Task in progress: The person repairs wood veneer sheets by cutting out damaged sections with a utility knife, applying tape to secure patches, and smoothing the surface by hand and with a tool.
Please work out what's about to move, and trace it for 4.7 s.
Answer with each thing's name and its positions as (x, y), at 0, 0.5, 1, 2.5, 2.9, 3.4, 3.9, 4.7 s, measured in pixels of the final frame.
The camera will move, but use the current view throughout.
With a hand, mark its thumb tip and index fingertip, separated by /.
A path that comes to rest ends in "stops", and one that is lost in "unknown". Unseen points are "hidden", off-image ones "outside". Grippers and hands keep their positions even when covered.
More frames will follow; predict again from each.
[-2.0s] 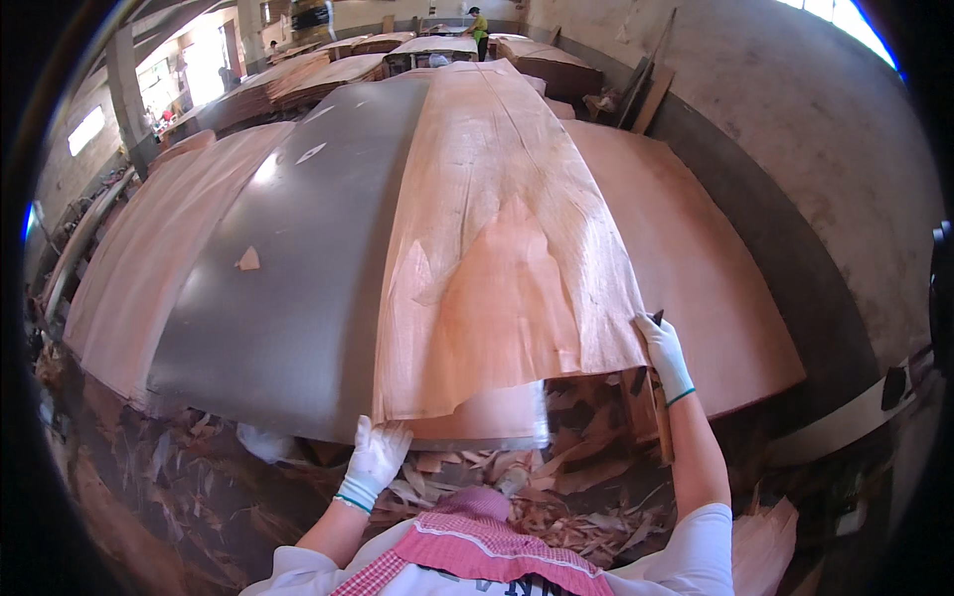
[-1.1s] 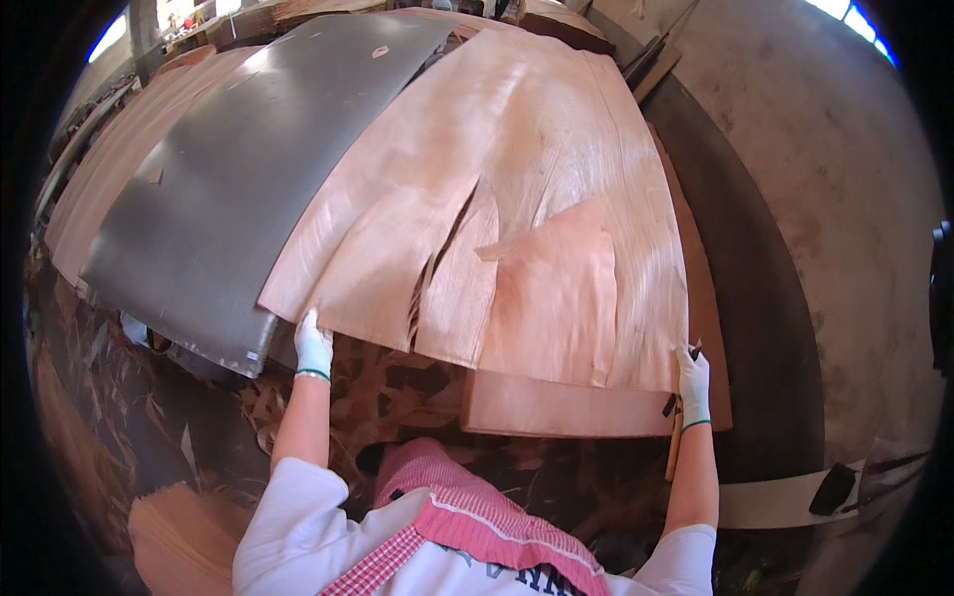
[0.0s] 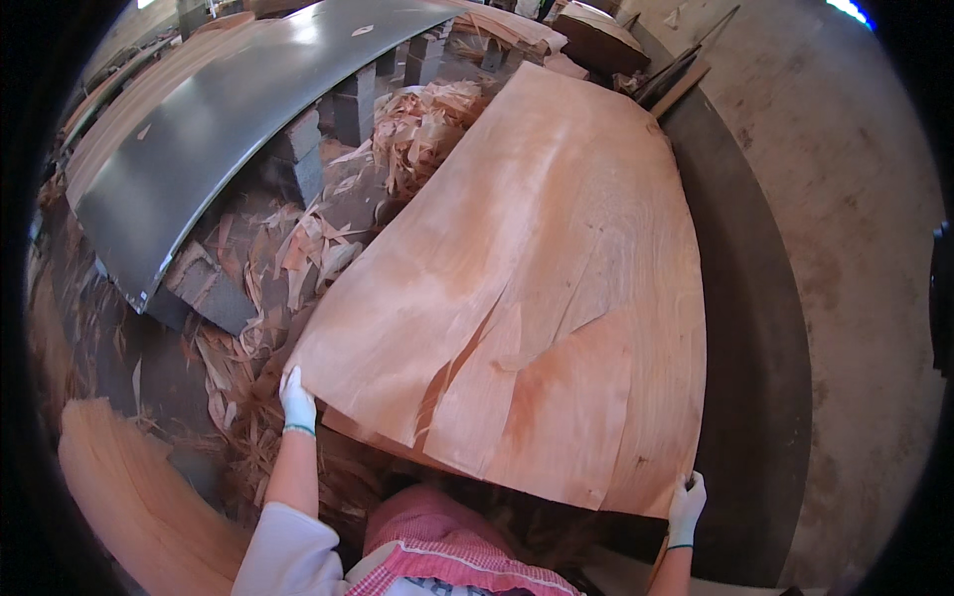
patched veneer sheet with reddish stain: (537, 276) (554, 311) (539, 300) (515, 384) (557, 305) stops
long bamboo stick: (659, 559) hidden hidden (623, 521) (613, 513) (640, 511) (700, 444) (659, 390)
dark utility knife: (690, 483) (680, 496) (662, 476) (637, 473) (637, 495) (637, 522) (691, 516) (634, 497)
left hand: (299, 370)/(296, 363) (338, 417)/(331, 409) (358, 425)/(350, 421) (357, 444)/(353, 440) (410, 454)/(402, 454) (465, 468)/(457, 443) (461, 472)/(451, 446) (510, 424)/(502, 420)
right hand: (681, 480)/(685, 477) (678, 487)/(685, 484) (659, 473)/(666, 472) (631, 473)/(637, 477) (624, 485)/(636, 488) (633, 516)/(638, 521) (689, 507)/(691, 514) (630, 487)/(626, 497)

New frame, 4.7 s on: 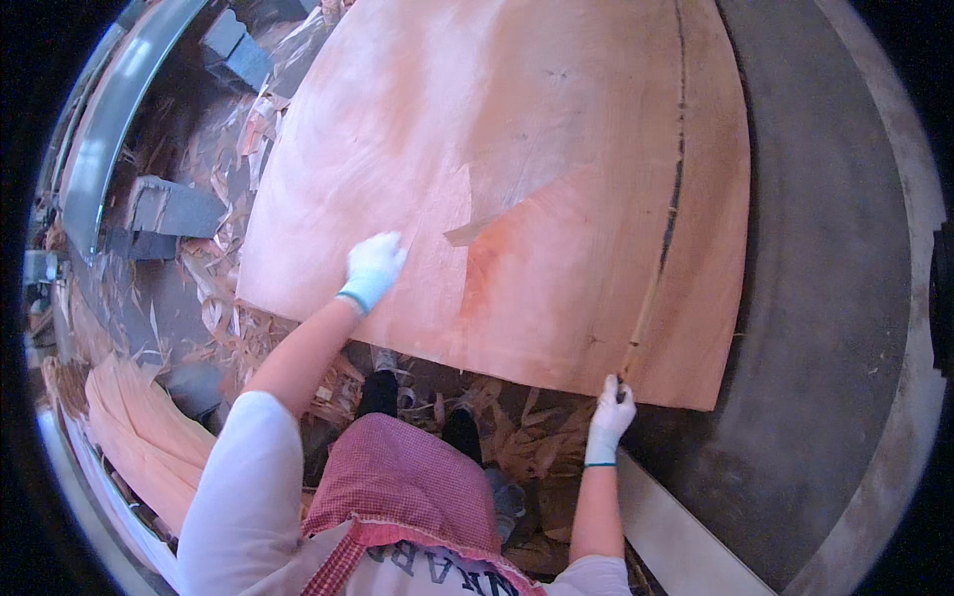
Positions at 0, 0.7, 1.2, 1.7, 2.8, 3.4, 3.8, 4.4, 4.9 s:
long bamboo stick: (674, 209) (623, 197) (607, 130) (348, 142) (212, 294) (130, 231) (146, 209) (172, 192) (191, 235)
dark utility knife: (620, 393) (573, 370) (540, 379) (254, 375) (292, 274) (54, 408) hidden (195, 310) (228, 290)
small veneer scrap: (464, 234) (511, 231) (423, 252) hidden hidden hidden hidden hidden hidden
left hand: (404, 253)/(396, 248) (491, 237)/(491, 228) (404, 274)/(402, 266) (264, 340)/(293, 360) (194, 445)/(197, 450) (133, 316)/(139, 314) (141, 304)/(145, 298) (139, 413)/(140, 411) (153, 441)/(152, 434)
right hand: (615, 374)/(609, 390) (563, 360)/(566, 371) (521, 364)/(526, 378) (240, 411)/(267, 403) (359, 152)/(309, 198) unknown

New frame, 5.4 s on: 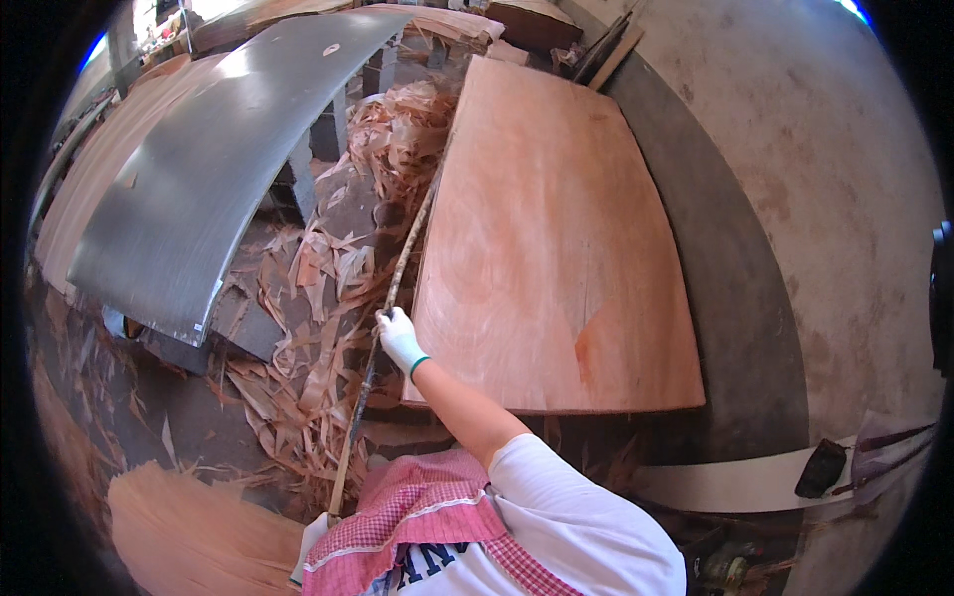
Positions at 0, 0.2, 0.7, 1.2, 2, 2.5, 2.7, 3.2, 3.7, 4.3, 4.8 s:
long bamboo stick: (395, 283) (411, 309) (473, 313) (496, 293) (377, 292) (372, 392) (362, 396) (422, 341) (393, 407) (274, 357) (137, 302)
dark utility knife: (382, 325) (392, 353) (459, 361) (482, 341) (373, 324) (355, 435) (343, 438) (412, 354) (380, 329) (334, 289) (193, 253)
left hand: (330, 512)/(335, 519) (331, 531)/(325, 533) (363, 507)/(348, 507) (391, 485)/(376, 485) (355, 511)/(352, 514) outside outside (308, 506)/(305, 508) (286, 533)/(279, 528) (93, 443)/(97, 416) (106, 473)/(101, 465)
right hand: (378, 310)/(381, 315) (390, 335)/(394, 342) (453, 327)/(450, 336) (476, 305)/(473, 314) (367, 315)/(369, 323) (344, 435)/(359, 439) (330, 436)/(343, 442) (405, 349)/(408, 353) (379, 402)/(386, 404) (328, 270)/(326, 282) (187, 224)/(190, 230)

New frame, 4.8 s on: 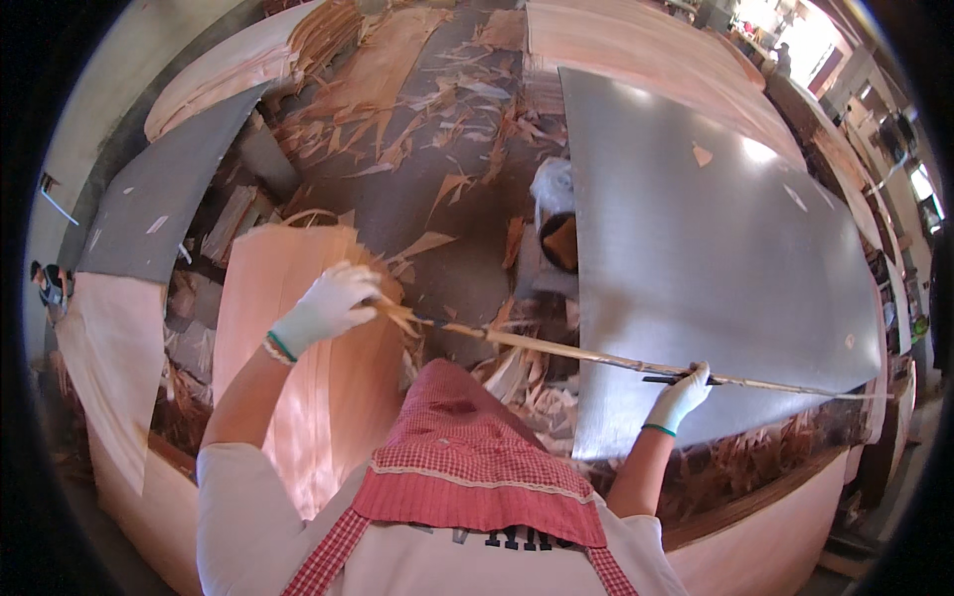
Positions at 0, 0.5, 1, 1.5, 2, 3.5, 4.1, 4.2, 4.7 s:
long bamboo stick: (626, 362) (566, 179) (572, 61) (540, 23) (536, 27) (527, 35) (521, 36) (520, 34) (523, 29)
dark utility knife: (675, 380) (609, 213) (574, 78) (520, 86) (546, 75) (562, 7) (543, 23) stops
veneer sheet with two holes: (656, 67) (656, 67) (656, 67) (656, 67) (592, 32) (590, 12) (597, 20) (597, 18) (587, 16)
left hand: (373, 310)/(379, 291) (403, 180)/(419, 162) (423, 92)/(421, 96) (457, 46)/(455, 51) (466, 26)/(463, 28) (515, 33)/(512, 34) stops
right hand: (705, 364)/(698, 368) (632, 194)/(631, 198) (566, 73)/(562, 76) (532, 71)/(529, 74) (543, 71)/(541, 73) (560, 6)/(561, 8) (542, 22)/(544, 25) stops

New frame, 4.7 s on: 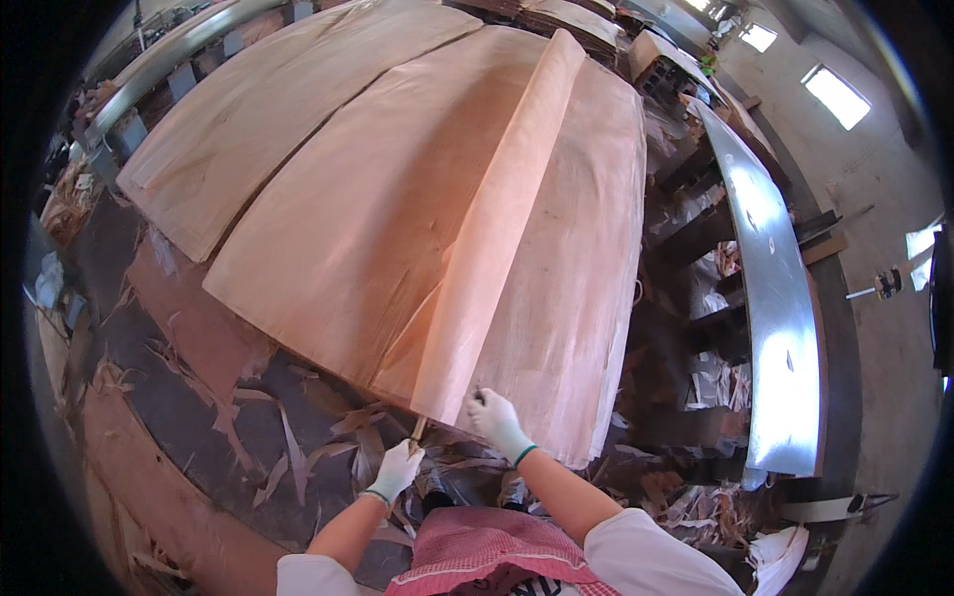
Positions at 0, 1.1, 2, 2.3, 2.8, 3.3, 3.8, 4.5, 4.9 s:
long bamboo stick: (417, 431) (680, 537) (798, 534) (829, 484) (865, 398) (880, 330) (875, 315) (811, 476) (813, 479)
dark utility knife: (480, 398) (711, 429) (823, 479) (836, 462) (842, 461) (832, 453) (813, 471) (810, 479) (810, 490)
veneer sheet with two holes: (410, 223) (493, 265) (732, 340) (762, 341) (790, 368) (783, 370) (784, 374) (805, 386) (808, 386)
left hand: (423, 450)/(419, 455) (329, 433)/(351, 425) (657, 449)/(654, 445) (730, 429)/(729, 425) (777, 458)/(776, 452) (769, 458)/(765, 454) (761, 476)/(757, 474) (784, 464)/(781, 461) (789, 461)/(789, 452)
right hand: (466, 398)/(473, 399) (695, 426)/(692, 432) (816, 479)/(815, 481) (830, 460)/(830, 461) (840, 460)/(841, 459) (832, 454)/(831, 452) (813, 469)/(813, 471) (810, 481)/(812, 481) (809, 489)/(809, 491)

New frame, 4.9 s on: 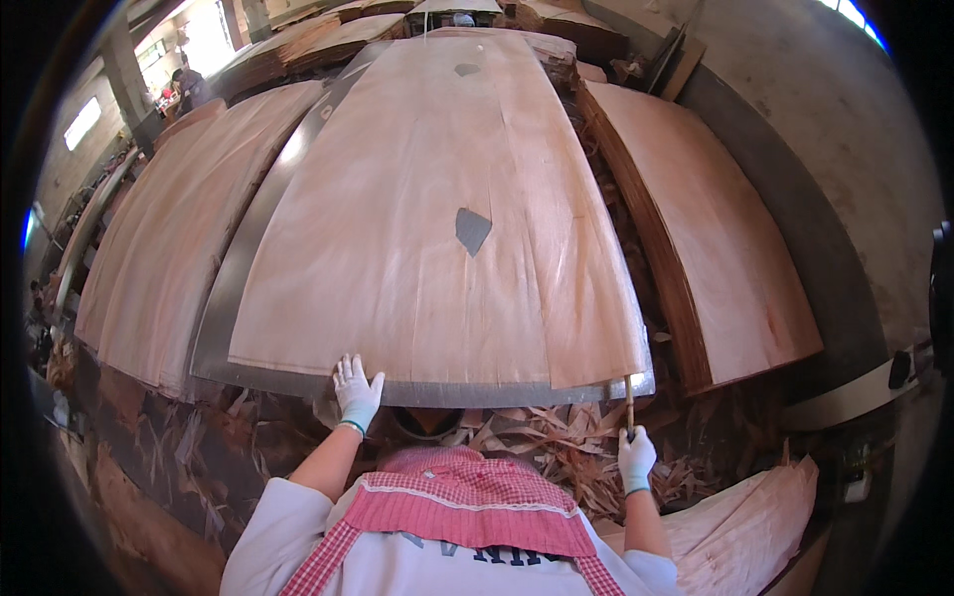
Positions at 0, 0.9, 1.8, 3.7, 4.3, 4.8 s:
long bamboo stick: (629, 402) (640, 282) (470, 227) hidden hidden hidden
dark utility knife: (630, 434) (657, 415) (487, 381) outside (752, 553) (784, 361)
long narrow veneer strip: (730, 529) (730, 529) (730, 529) (657, 591) (765, 359) (680, 247)
left hand: (381, 376)/(355, 356) (386, 372)/(360, 350) (442, 343)/(435, 334) (733, 559)/(723, 560) (808, 266)/(808, 271) (686, 160)/(671, 149)
right hand: (623, 431)/(631, 435) (653, 416)/(659, 417) (475, 381)/(473, 387) outside (745, 554)/(757, 548) (782, 363)/(788, 355)

